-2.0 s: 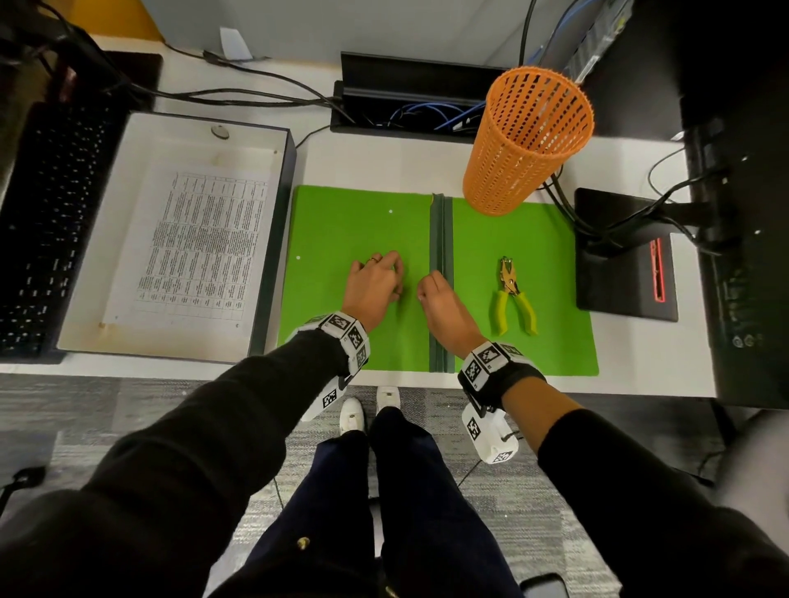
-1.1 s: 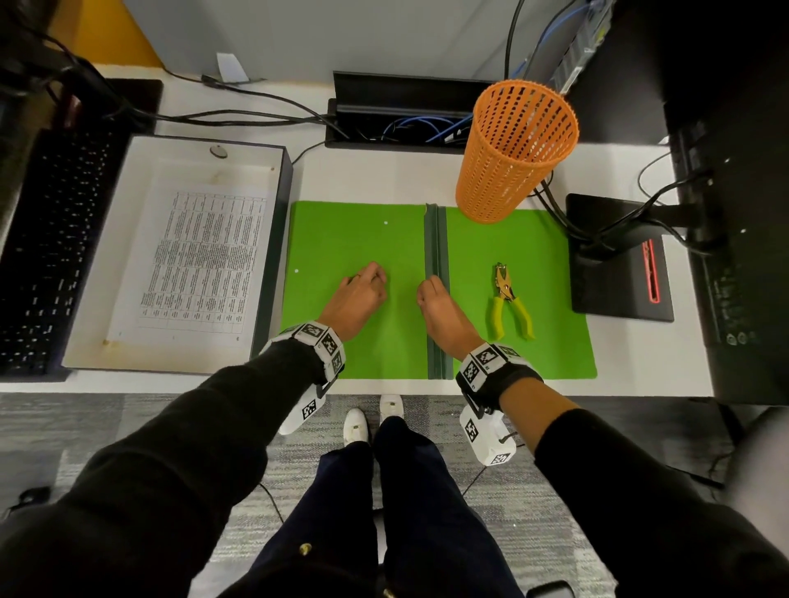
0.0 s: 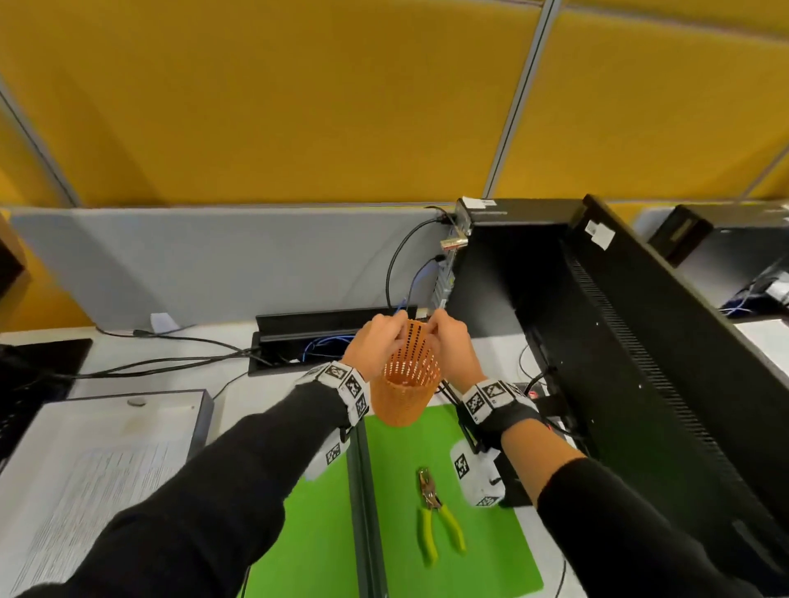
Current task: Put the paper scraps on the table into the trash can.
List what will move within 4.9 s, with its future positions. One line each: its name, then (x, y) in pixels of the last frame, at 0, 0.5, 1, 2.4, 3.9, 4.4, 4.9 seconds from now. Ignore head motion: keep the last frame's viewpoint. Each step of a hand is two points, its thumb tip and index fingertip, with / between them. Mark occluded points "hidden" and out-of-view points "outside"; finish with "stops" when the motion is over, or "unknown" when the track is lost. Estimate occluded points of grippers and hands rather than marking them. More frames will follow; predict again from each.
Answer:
left hand: (403, 339)/(400, 336) (407, 339)/(410, 333) (392, 342)/(392, 330) (275, 566)/(270, 524) stops
right hand: (427, 332)/(430, 335) (430, 346)/(427, 338) (403, 343)/(407, 341) (321, 452)/(314, 439) (327, 442)/(317, 445) (318, 443)/(315, 444) (336, 450)/(315, 451)

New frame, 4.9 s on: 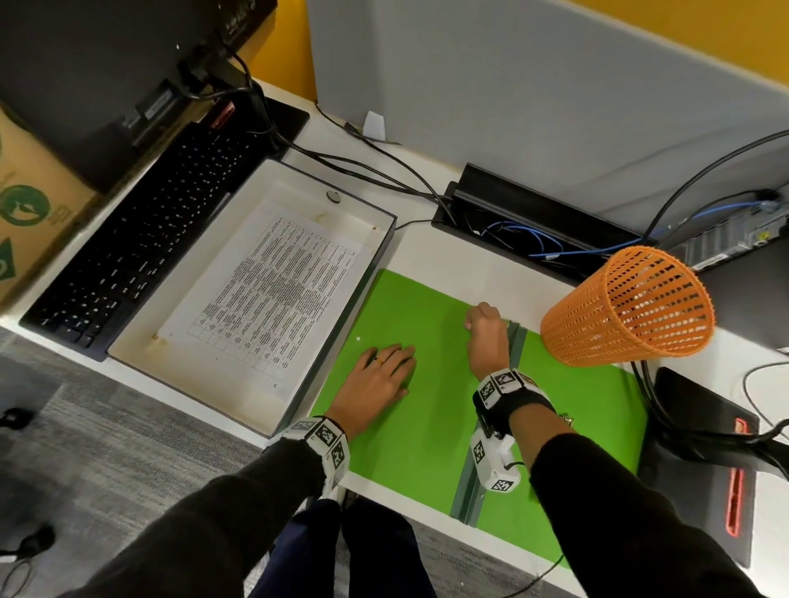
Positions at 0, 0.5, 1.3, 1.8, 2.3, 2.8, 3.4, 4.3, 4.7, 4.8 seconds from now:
left hand: (399, 404)/(408, 369) (429, 358)/(436, 329) (585, 328)/(599, 298) (489, 360)/(498, 328) (381, 429)/(391, 372) (376, 439)/(380, 377) (372, 449)/(372, 387) (379, 434)/(383, 373) (375, 439)/(378, 378) (377, 433)/(384, 375)
right hand: (489, 345)/(466, 332) (497, 305)/(490, 299) (722, 301)/(743, 292) (601, 268)/(599, 273) (389, 338)/(383, 334) (358, 343)/(357, 340) (369, 345)/(361, 349) (359, 341)/(359, 340) (374, 353)/(361, 352) (371, 351)/(357, 348)

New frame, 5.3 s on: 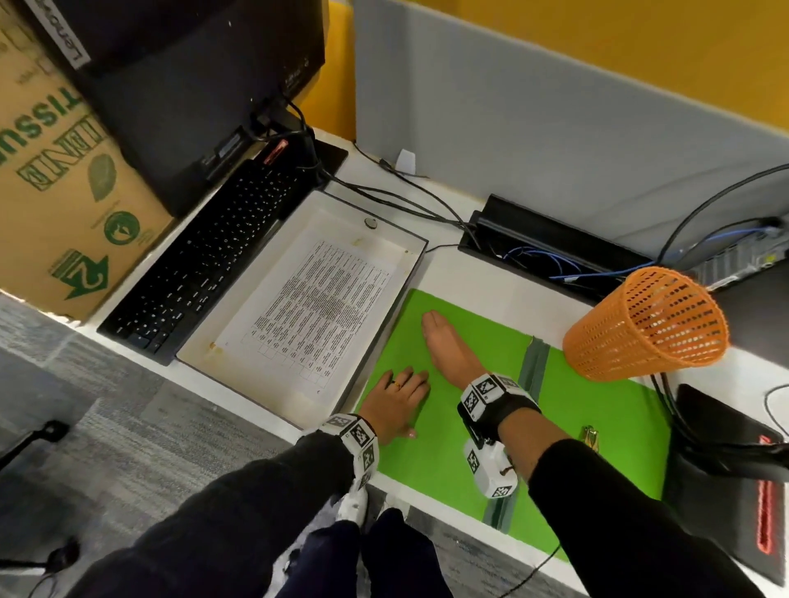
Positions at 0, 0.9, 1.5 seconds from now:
left hand: (416, 431)/(428, 377) (544, 358)/(537, 353) (566, 315)/(535, 319)
right hand: (444, 345)/(421, 326) (723, 320)/(738, 314) (744, 288)/(735, 283)

